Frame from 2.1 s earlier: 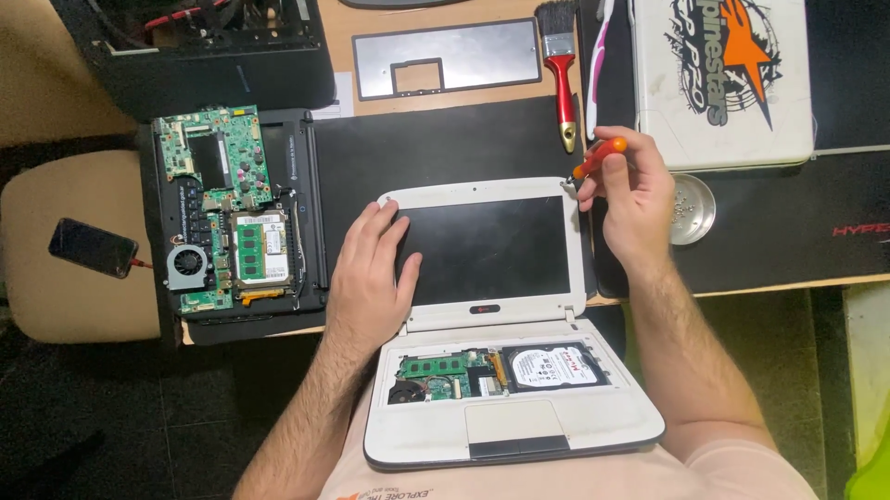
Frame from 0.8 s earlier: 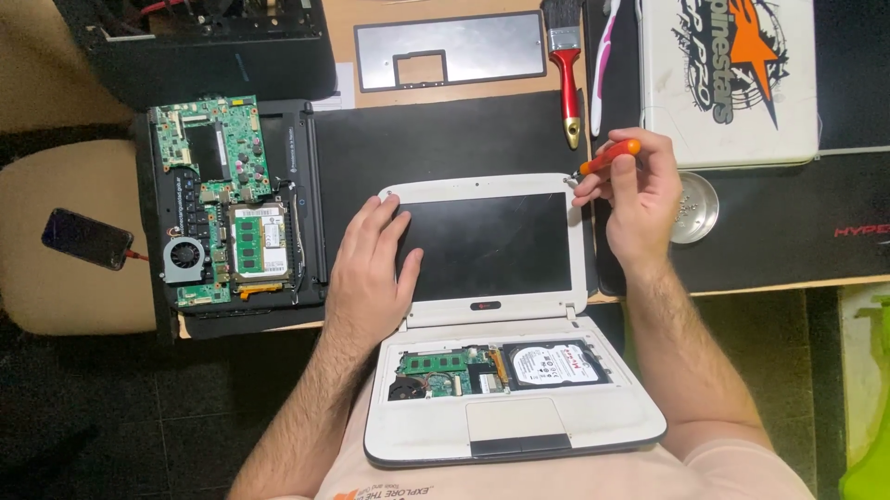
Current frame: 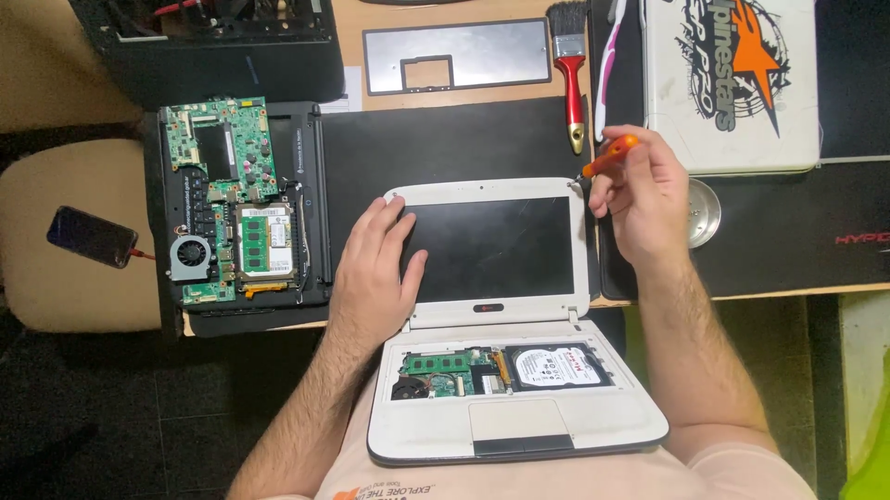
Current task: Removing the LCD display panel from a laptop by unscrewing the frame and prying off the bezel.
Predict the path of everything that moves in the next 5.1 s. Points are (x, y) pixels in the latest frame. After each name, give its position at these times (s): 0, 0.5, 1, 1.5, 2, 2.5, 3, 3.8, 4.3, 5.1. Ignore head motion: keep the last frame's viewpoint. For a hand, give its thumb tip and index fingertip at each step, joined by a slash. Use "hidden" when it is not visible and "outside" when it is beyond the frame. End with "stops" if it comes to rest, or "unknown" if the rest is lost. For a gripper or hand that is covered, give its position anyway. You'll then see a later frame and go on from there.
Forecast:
red and orange screwdriver: (608, 157) (606, 157) (632, 159) (633, 160) (644, 157) (772, 187) (703, 176) (404, 159) (382, 172) (384, 169)
left hand: (422, 250)/(414, 216) (422, 250)/(413, 217) (421, 248)/(413, 216) (420, 249)/(412, 217) (421, 249)/(413, 217) (420, 251)/(411, 216) (420, 250)/(399, 213) stops
right hand: (646, 145)/(613, 134) (593, 158)/(601, 133) (637, 156)/(639, 134) (610, 161)/(636, 137) (619, 156)/(632, 145) (752, 176)/(768, 180) (673, 171)/(684, 169) (394, 173)/(394, 129) (384, 175)/(346, 149) (371, 177)/(377, 163)

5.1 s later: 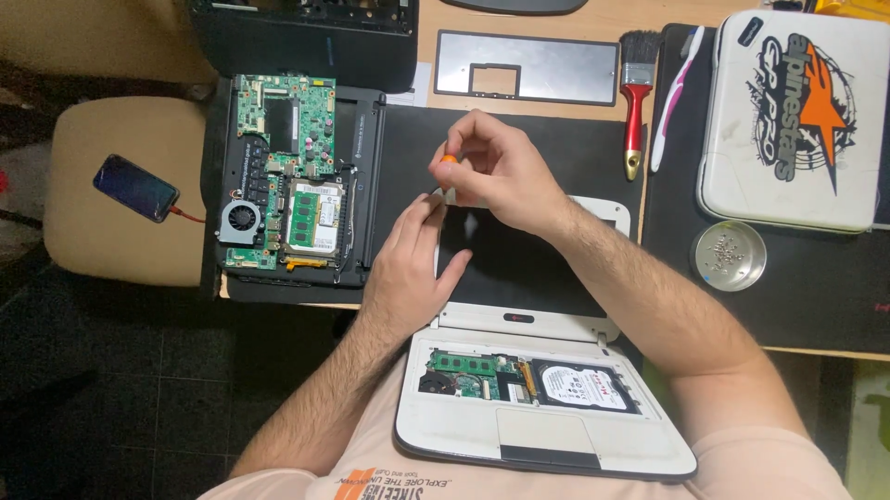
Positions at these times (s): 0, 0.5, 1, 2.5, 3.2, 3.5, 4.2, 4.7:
red and orange screwdriver: (448, 162) (445, 165) (441, 167) (438, 161) (439, 159) (444, 155) (491, 145) (800, 221)
left hand: (467, 250)/(445, 206) (470, 251)/(446, 206) (468, 251)/(445, 206) (470, 251)/(446, 208) (467, 251)/(445, 208) (467, 252)/(445, 208) (469, 249)/(445, 207) (447, 247)/(443, 209)
right hand: (435, 168)/(442, 156) (452, 144)/(422, 153) (431, 168)/(427, 157) (443, 154)/(432, 135) (427, 178)/(427, 132) (439, 171)/(437, 146) (476, 157)/(484, 132) (749, 209)/(749, 208)

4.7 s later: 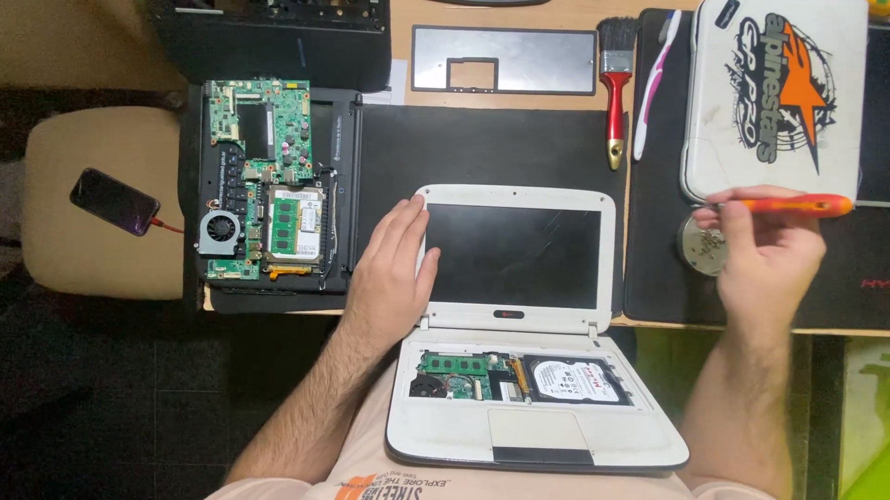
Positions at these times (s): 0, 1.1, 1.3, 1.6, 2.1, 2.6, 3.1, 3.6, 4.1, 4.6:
red and orange screwdriver: (782, 206) (652, 286) (636, 295) (521, 284) (450, 281) (450, 283) (448, 289) (424, 336) (435, 330) (430, 327)
left hand: (432, 249)/(426, 211) (423, 309)/(427, 238) (422, 310)/(427, 237) (424, 319)/(423, 238) (425, 316)/(421, 247) (424, 316)/(420, 247) (429, 322)/(420, 247) (416, 311)/(421, 246) stops
right hand: (732, 196)/(731, 195) (624, 300)/(667, 256) (615, 307)/(661, 268) (514, 303)/(530, 264) (449, 298)/(441, 268) (446, 295)/(437, 267) (444, 303)/(437, 278) (425, 350)/(400, 331) (426, 367)/(419, 328) (425, 340)/(418, 331)

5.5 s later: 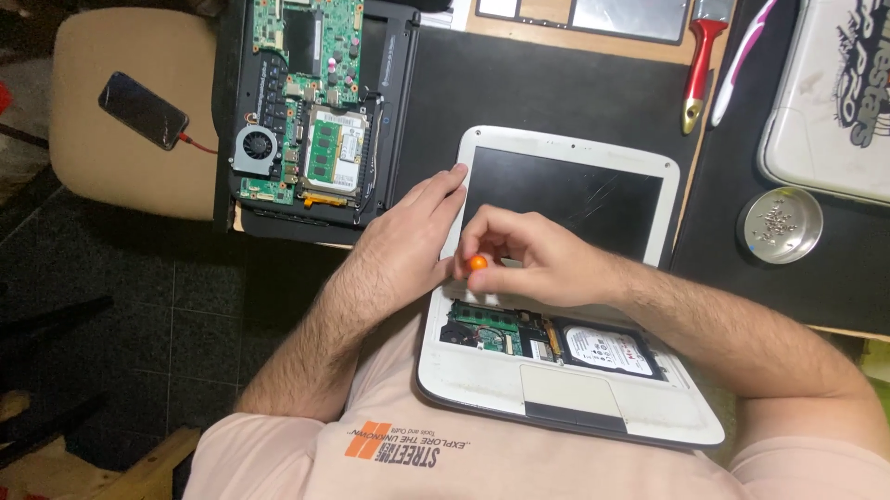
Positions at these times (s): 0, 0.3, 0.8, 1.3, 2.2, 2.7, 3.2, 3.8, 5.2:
red and orange screwdriver: (476, 264) (472, 262) (486, 236) (714, 207) (843, 235) (732, 152) (506, 70) (472, 102) (747, 135)
left hand: (454, 262)/(461, 191) (453, 264)/(461, 192) (453, 263)/(460, 193) (464, 258)/(462, 189) (469, 223)/(460, 192) (492, 181)/(479, 145) (483, 178)/(465, 148) (481, 178)/(467, 147) (498, 158)/(500, 126)
right hand: (466, 284)/(456, 260) (462, 286)/(451, 256) (484, 245)/(458, 233) (698, 216)/(712, 189) (807, 221)/(769, 223) (677, 161)/(716, 132) (483, 106)/(498, 19) (479, 122)/(452, 62) (696, 150)/(796, 89)

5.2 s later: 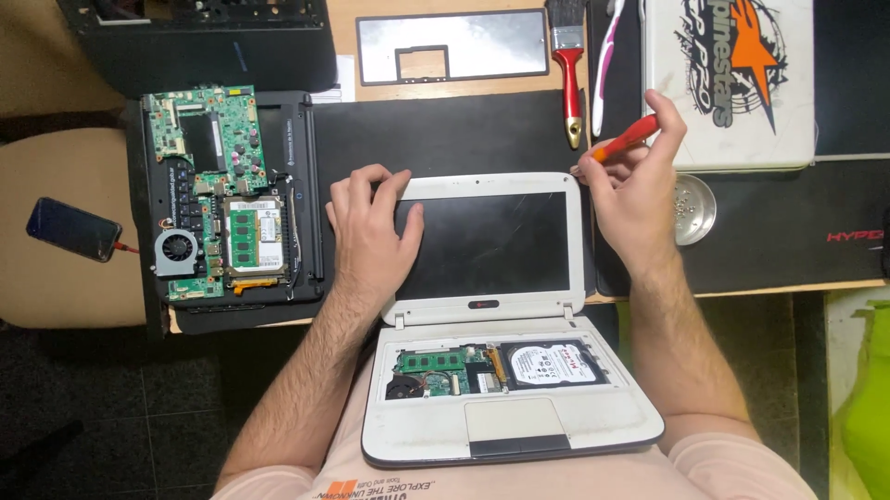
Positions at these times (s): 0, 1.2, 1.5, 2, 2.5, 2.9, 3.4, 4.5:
red and orange screwdriver: (620, 142) (609, 131) (605, 124) (462, 121) (451, 150) (481, 100) (529, 116) (513, 113)
right hand: (585, 162)/(645, 97) (572, 173)/(624, 77) (566, 153)/(622, 70) (442, 164)/(451, 78) (450, 175)/(440, 117) (461, 145)/(474, 46) (507, 159)/(521, 73) (522, 141)/(496, 44)

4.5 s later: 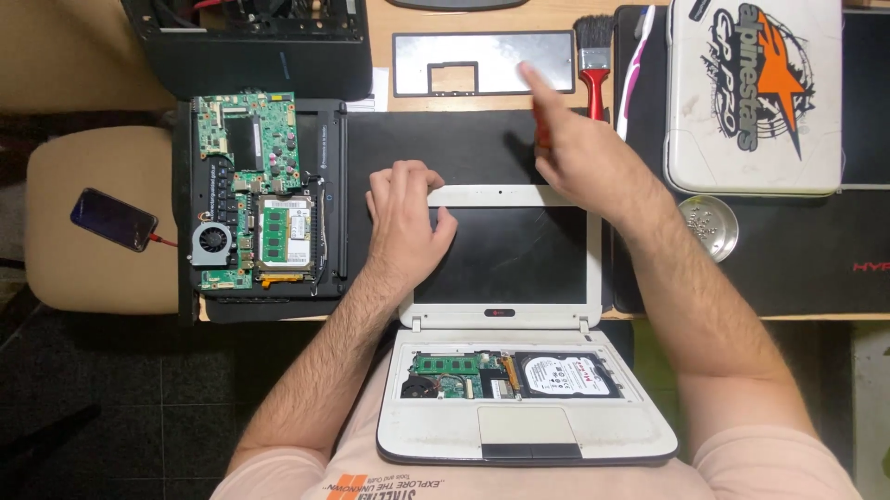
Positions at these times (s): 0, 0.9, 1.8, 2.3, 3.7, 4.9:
left hand: (438, 213)/(437, 190) (471, 214)/(436, 186) (473, 212)/(433, 183) (470, 216)/(419, 194) (419, 257)/(402, 242) (408, 300)/(413, 268)
right hand: (548, 155)/(528, 63) (526, 212)/(542, 186) (549, 214)/(588, 190) (555, 215)/(598, 190) (581, 266)/(612, 231) (596, 306)/(610, 240)

